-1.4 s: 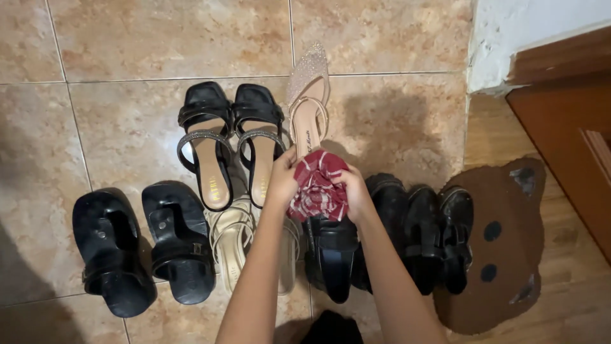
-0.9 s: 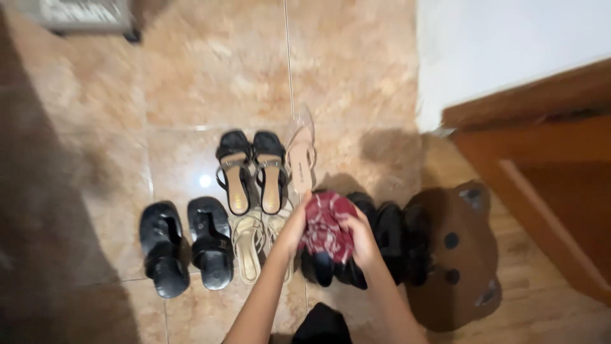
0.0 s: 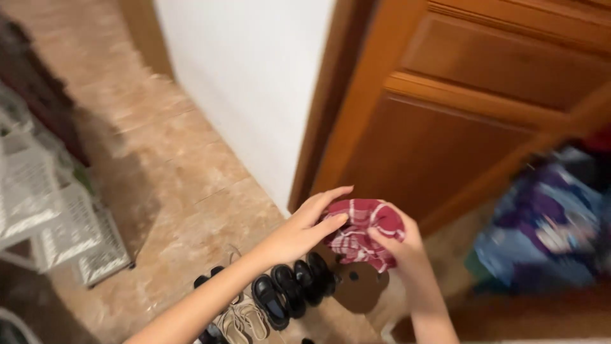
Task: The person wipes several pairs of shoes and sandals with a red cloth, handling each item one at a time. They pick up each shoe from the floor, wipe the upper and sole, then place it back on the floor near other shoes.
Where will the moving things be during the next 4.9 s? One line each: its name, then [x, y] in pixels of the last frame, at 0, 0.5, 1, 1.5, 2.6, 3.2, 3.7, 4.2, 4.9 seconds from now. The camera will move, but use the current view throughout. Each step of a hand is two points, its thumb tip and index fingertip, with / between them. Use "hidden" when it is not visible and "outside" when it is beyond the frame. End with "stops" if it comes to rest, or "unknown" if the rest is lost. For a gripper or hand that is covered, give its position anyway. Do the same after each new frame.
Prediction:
red checked cloth: [363, 232] outside outside outside outside outside outside outside hidden
left hand: [343, 217]/[348, 190] outside/[598, 332] outside unknown
right hand: [370, 230]/[369, 206] outside outside unknown

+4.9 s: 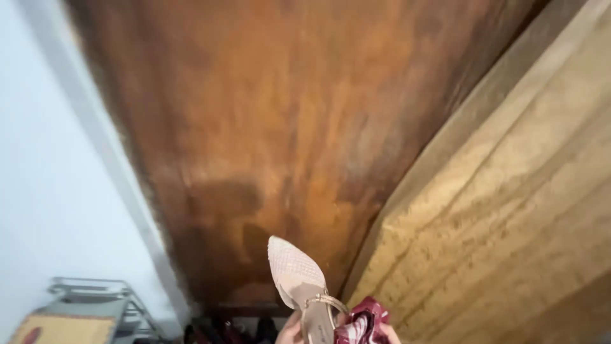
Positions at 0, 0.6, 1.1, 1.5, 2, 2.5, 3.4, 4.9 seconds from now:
red checked cloth: [363, 325] outside hidden hidden hidden hidden hidden hidden
sparkly pink pointed mule: [305, 291] [74, 342] outside hidden hidden hidden hidden hidden
left hand: [306, 297]/[314, 286] outside/[105, 339] unknown
right hand: [370, 293]/[351, 292] [169, 343]/outside unknown

